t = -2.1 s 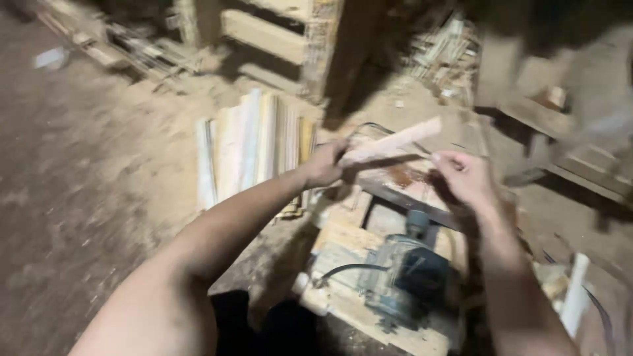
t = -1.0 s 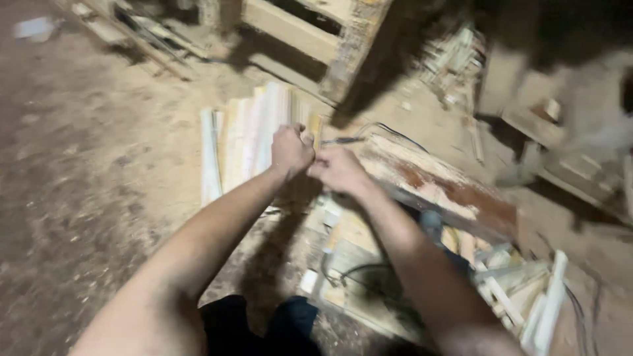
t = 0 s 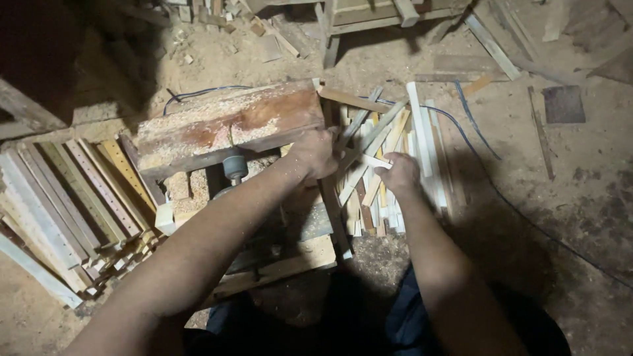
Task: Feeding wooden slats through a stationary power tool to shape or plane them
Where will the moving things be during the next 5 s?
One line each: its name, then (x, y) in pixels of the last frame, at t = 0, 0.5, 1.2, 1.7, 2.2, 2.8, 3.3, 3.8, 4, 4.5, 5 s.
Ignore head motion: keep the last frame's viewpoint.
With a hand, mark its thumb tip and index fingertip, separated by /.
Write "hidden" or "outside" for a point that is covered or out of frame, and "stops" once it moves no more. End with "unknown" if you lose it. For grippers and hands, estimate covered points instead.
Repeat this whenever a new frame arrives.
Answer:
light yellowish wooden slat: (364, 159) (370, 149) (337, 96) (261, 100) (229, 85) (265, 112) (274, 106) (276, 105) (276, 106) (274, 107) (269, 108)
left hand: (336, 159)/(335, 138) (344, 170)/(341, 144) (274, 119)/(263, 116) (198, 144)/(190, 126) (187, 121)/(182, 121) (207, 137)/(204, 128) (220, 131)/(216, 123) (220, 131)/(217, 123) (220, 130)/(216, 122) stops
right hand: (376, 170)/(385, 157) (386, 161)/(393, 155) (399, 71)/(395, 69) (268, 91)/(278, 100) (233, 98)/(238, 77) (246, 128)/(239, 106) (240, 125)/(242, 108) (243, 124)/(248, 107) (242, 124)/(245, 109) (241, 124)/(242, 109) (229, 127)/(234, 111)

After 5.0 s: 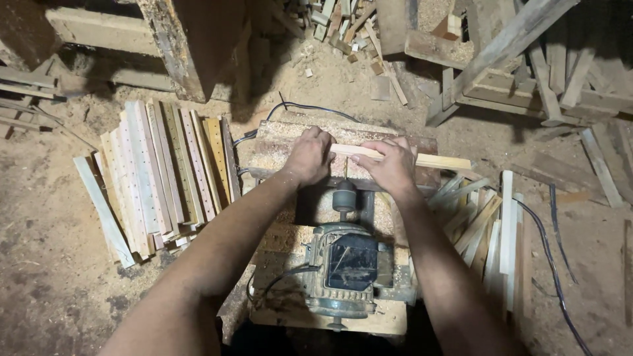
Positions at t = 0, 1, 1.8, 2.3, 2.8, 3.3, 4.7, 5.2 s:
light yellowish wooden slat: (398, 157) (386, 154) (386, 158) (373, 155) (373, 154) (362, 150) (348, 150) (347, 153)
right hand: (355, 161)/(364, 147) (370, 162)/(381, 146) (369, 166)/(380, 153) stops

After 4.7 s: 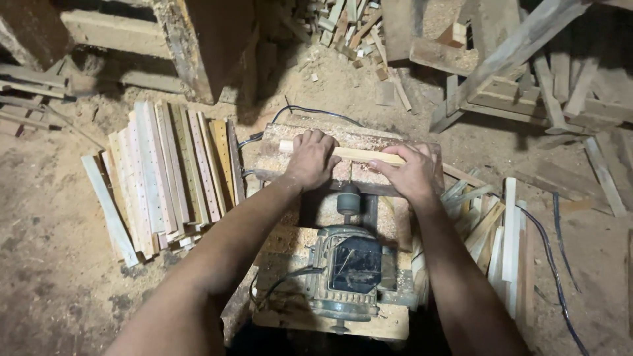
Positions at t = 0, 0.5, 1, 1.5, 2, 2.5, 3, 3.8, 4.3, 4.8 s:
light yellowish wooden slat: (352, 154) (351, 157) (339, 154) (339, 154) (332, 152) (328, 152) (326, 153) (316, 150) (309, 148) (304, 148)

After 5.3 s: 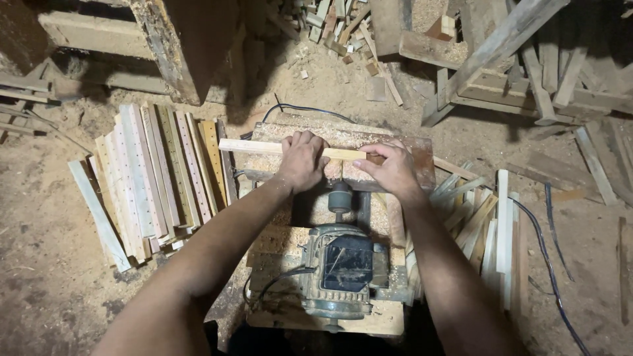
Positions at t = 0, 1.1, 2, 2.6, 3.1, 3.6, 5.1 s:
light yellowish wooden slat: (293, 150) (280, 150) (369, 152) (399, 155) (402, 156) (404, 156) (393, 158)
left hand: (328, 161)/(323, 152) (328, 162)/(323, 154) (307, 153)/(305, 147) (328, 161)/(329, 152) (332, 160)/(333, 151) (331, 161)/(332, 154) (327, 160)/(324, 155)
right hand: (358, 166)/(363, 152) (353, 164)/(354, 151) (379, 157)/(378, 147) (361, 160)/(370, 150) (363, 161)/(374, 153) (366, 162)/(376, 154) (353, 164)/(362, 155)

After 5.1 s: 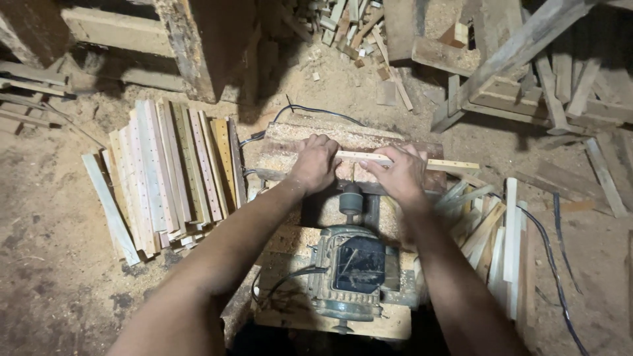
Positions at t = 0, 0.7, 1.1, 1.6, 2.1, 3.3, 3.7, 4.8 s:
light yellowish wooden slat: (405, 161) (394, 158) (394, 160) (383, 157) (383, 159) (369, 158) (365, 154) (350, 153)
left hand: (339, 162)/(336, 156) (336, 159)/(332, 155) (337, 163)/(332, 159) (338, 160)/(335, 154) (338, 161)/(334, 156) (334, 161)/(328, 154) (335, 160)/(330, 152) (329, 157)/(323, 150)
right hand: (366, 166)/(374, 157) (380, 164)/(392, 155) (381, 165)/(392, 158) (372, 165)/(384, 156) (370, 164)/(382, 156) (389, 165)/(400, 158) (383, 163)/(395, 155) (382, 164)/(393, 150)

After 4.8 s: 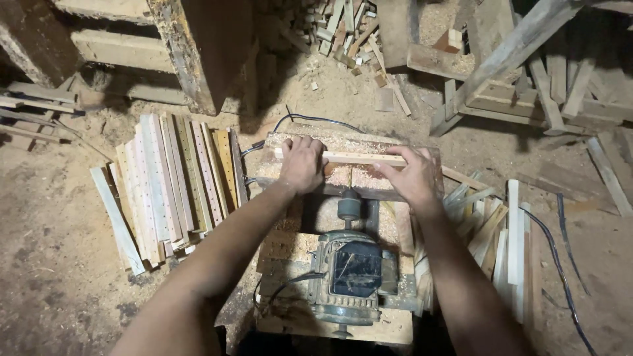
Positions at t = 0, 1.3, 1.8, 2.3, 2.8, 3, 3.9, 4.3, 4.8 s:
light yellowish wooden slat: (347, 158) (332, 155) (329, 158) (320, 155) (316, 155) (316, 157) (305, 155) (305, 157) (294, 154)
right hand: (378, 169)/(388, 154) (377, 168)/(383, 160) (375, 170)/(382, 162) (372, 169)/(377, 160) (371, 168)/(376, 160) (370, 170)/(375, 162) (368, 168)/(372, 160) stops

